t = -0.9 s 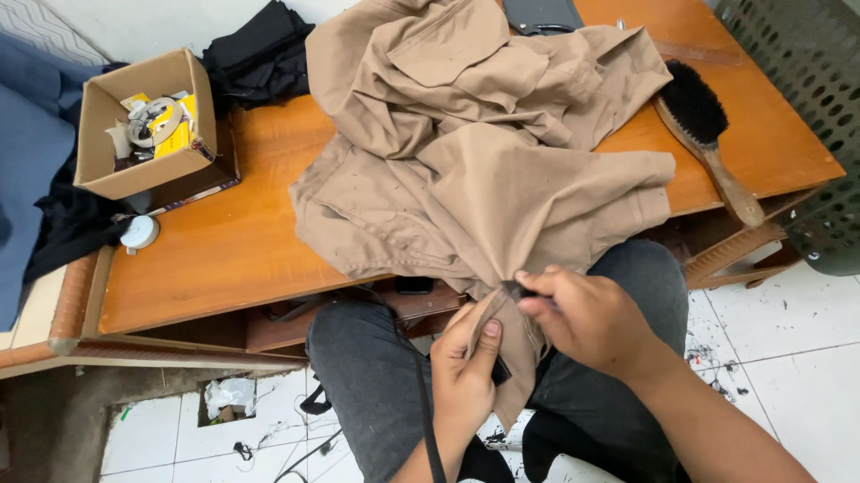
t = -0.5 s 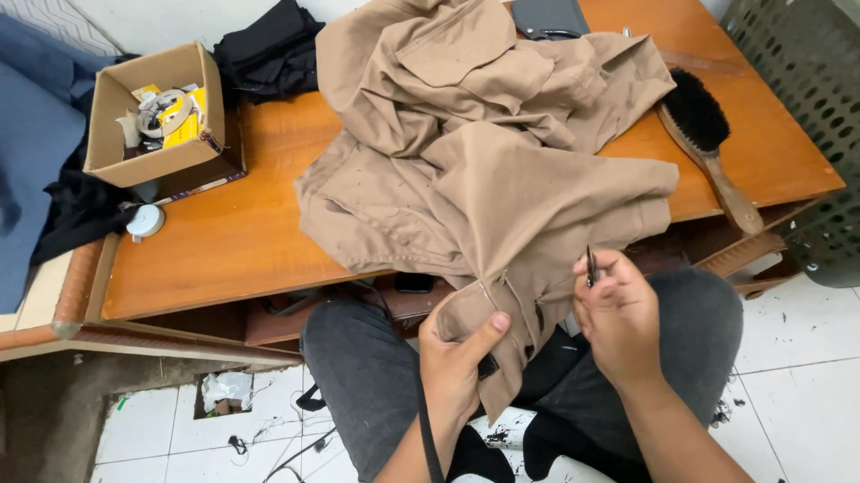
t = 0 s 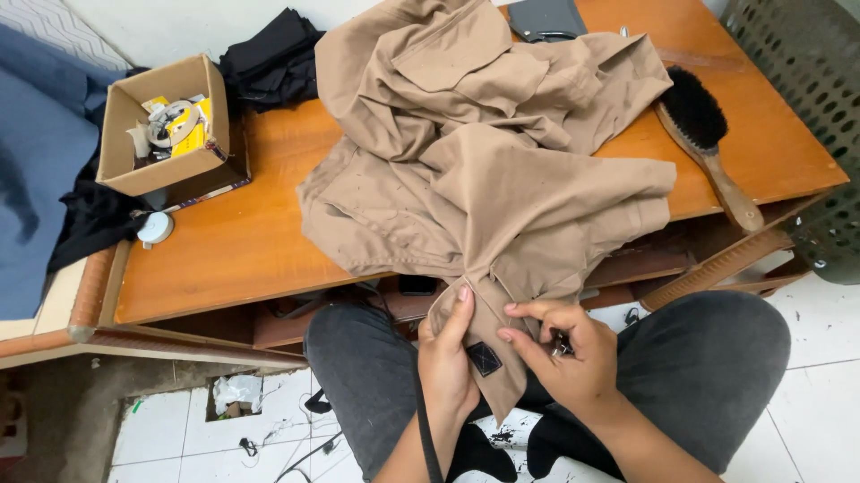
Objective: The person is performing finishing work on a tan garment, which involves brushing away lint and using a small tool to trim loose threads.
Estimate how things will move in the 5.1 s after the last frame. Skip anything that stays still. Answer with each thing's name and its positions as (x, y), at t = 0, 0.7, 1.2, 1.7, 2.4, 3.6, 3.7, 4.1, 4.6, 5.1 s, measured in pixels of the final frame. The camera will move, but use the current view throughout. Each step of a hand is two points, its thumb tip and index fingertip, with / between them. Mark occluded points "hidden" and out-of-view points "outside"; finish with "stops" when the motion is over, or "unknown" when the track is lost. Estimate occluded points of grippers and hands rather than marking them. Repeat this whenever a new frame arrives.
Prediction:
tan garment: (490, 168) (485, 168) (485, 168) (483, 156) (462, 168) (453, 172) (453, 173) (458, 171) (449, 174) (460, 171)
small black thread snips: (559, 343) (592, 324) (560, 353) (612, 244) (683, 245) (525, 405) (534, 401) (551, 383) (600, 351) (642, 338)
left hand: (467, 290)/(477, 282) (433, 283)/(447, 280) (388, 281)/(413, 280) (439, 276)/(427, 222) (375, 237)/(371, 235) (412, 251)/(414, 246) (419, 258)/(423, 252) (457, 285)/(459, 274) (460, 286)/(462, 276) (546, 378)/(556, 352)
right hand: (502, 334)/(544, 339) (543, 321)/(586, 323) (513, 335)/(552, 352) (597, 229)/(612, 260) (628, 210)/(677, 261) (479, 367)/(509, 372) (480, 373)/(530, 381) (562, 377)/(535, 365) (570, 332)/(600, 346) (587, 315)/(627, 349)

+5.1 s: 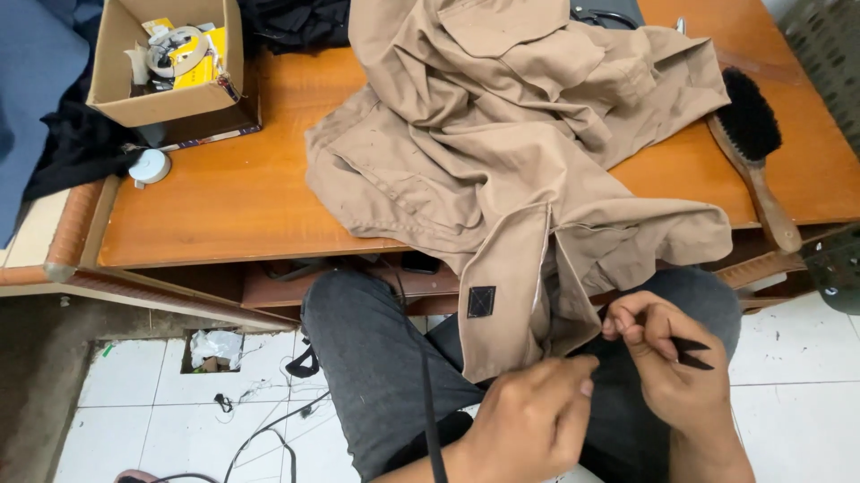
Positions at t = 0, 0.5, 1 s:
small black thread snips: (685, 353) (645, 376) (639, 323)
left hand: (584, 385)/(596, 357) (568, 330)/(576, 324) (582, 339)/(578, 336)
right hand: (626, 322)/(666, 362) (588, 349)/(637, 374) (597, 304)/(641, 331)

